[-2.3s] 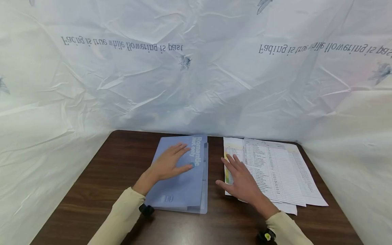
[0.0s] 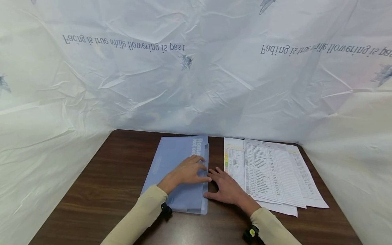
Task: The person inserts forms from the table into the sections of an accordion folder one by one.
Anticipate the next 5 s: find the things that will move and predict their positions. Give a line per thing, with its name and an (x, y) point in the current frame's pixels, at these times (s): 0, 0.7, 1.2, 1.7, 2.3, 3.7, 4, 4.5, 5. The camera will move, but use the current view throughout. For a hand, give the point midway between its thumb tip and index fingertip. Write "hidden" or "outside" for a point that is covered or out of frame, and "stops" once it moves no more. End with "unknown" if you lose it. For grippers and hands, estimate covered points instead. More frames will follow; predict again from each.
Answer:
left hand: (210, 177) (206, 169) (200, 163) (195, 160) (188, 153) (178, 145) (176, 144) stops
right hand: (207, 186) (207, 186) (207, 185) (207, 186) (207, 186) (207, 186) (207, 186) (207, 185) (223, 177)

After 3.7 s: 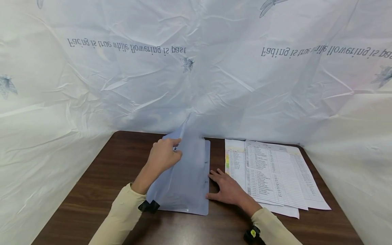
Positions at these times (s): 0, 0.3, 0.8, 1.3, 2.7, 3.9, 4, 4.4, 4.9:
right hand: (208, 187) (208, 187) (208, 186) (224, 178) (299, 182) (301, 189) (303, 189) (303, 189) (306, 187)

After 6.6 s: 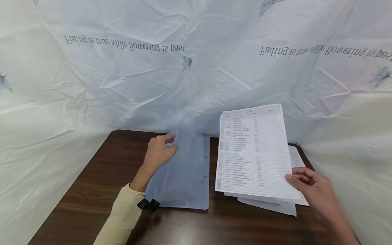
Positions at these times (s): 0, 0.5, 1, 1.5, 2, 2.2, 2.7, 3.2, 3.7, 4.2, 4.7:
translucent blue accordion folder: (180, 171) (180, 171) (179, 171) (173, 174) (171, 177) (170, 178) (170, 180) (170, 180) (170, 181) (173, 179) (177, 176)
white form with gray-edged table: (255, 152) (239, 148) (225, 144) (211, 147) (204, 149) (204, 148) (200, 150) (195, 150) (194, 151) (191, 151) (187, 151)
right hand: (290, 176) (274, 170) (258, 165) (243, 163) (234, 162) (236, 161) (229, 164) (221, 164) (218, 164) (209, 161) (202, 162)

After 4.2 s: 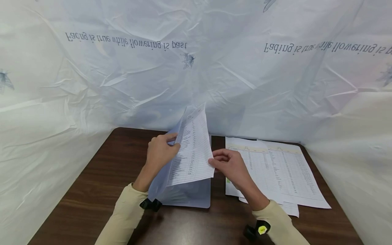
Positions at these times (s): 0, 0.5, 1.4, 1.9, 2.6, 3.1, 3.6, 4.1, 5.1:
translucent blue accordion folder: (174, 178) (178, 175) (181, 172) stops
white form with gray-edged table: (192, 150) (188, 150) (183, 153) stops
right hand: (211, 160) (203, 161) (190, 164) (184, 166) (208, 160) (248, 163) (269, 172) (280, 183) (279, 187)

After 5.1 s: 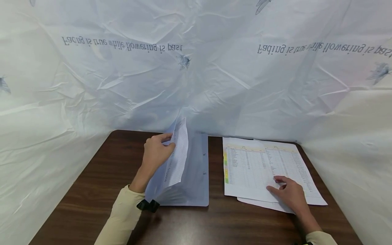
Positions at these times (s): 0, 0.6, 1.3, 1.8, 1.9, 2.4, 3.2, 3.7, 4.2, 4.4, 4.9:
white form with yellow and green highlights: (251, 167) (250, 168) (251, 168) (251, 168) (251, 167) (253, 162) (242, 156) (234, 152) (227, 153) (224, 154) (218, 156)
right hand: (275, 186) (277, 186) (279, 183) (280, 182) (281, 182) (284, 180) (273, 178) (264, 173) (256, 174) (254, 175) (247, 176)

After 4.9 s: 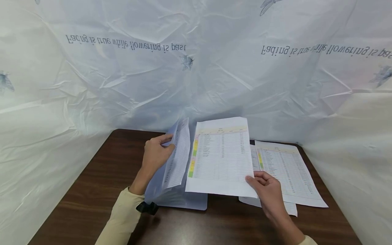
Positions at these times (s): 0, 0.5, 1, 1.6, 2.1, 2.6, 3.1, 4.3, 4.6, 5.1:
white form with yellow and green highlights: (221, 157) (215, 155) (210, 155) (207, 155) (204, 156) (200, 156) (198, 156) (194, 156) (193, 156) (191, 157)
right hand: (250, 177) (243, 175) (237, 174) (231, 174) (227, 175) (218, 173) (212, 172) (199, 172) (196, 174) (193, 175)

